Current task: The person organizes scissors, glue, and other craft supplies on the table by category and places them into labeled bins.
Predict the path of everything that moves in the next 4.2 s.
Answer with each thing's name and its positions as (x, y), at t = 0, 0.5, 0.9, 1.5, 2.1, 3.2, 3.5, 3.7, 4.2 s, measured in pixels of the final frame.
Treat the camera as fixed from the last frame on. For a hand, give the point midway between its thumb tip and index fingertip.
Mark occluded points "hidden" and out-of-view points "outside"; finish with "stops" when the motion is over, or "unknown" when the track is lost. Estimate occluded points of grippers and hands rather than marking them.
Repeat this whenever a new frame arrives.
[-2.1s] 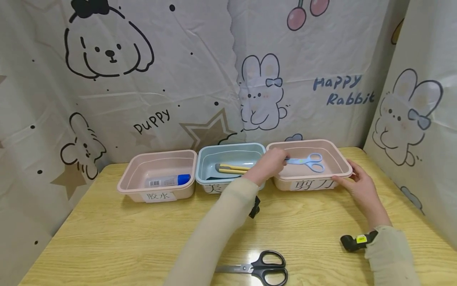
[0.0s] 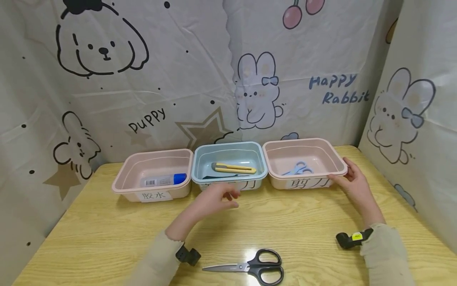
black-handled scissors: (250, 267) (250, 267) (250, 267) (251, 263) (250, 238) (275, 191) (282, 180) (287, 172) (295, 159)
left hand: (240, 199) (226, 245) (223, 266) (224, 257) (228, 238) (252, 192) (260, 181) (265, 173) (274, 160)

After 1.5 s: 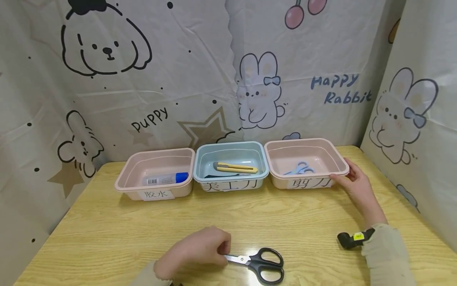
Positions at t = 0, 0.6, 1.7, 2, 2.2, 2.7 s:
black-handled scissors: (252, 262) (251, 237) (277, 191) (283, 179) (288, 171) (296, 159)
left hand: (225, 255) (229, 237) (253, 191) (261, 181) (267, 172) (276, 160)

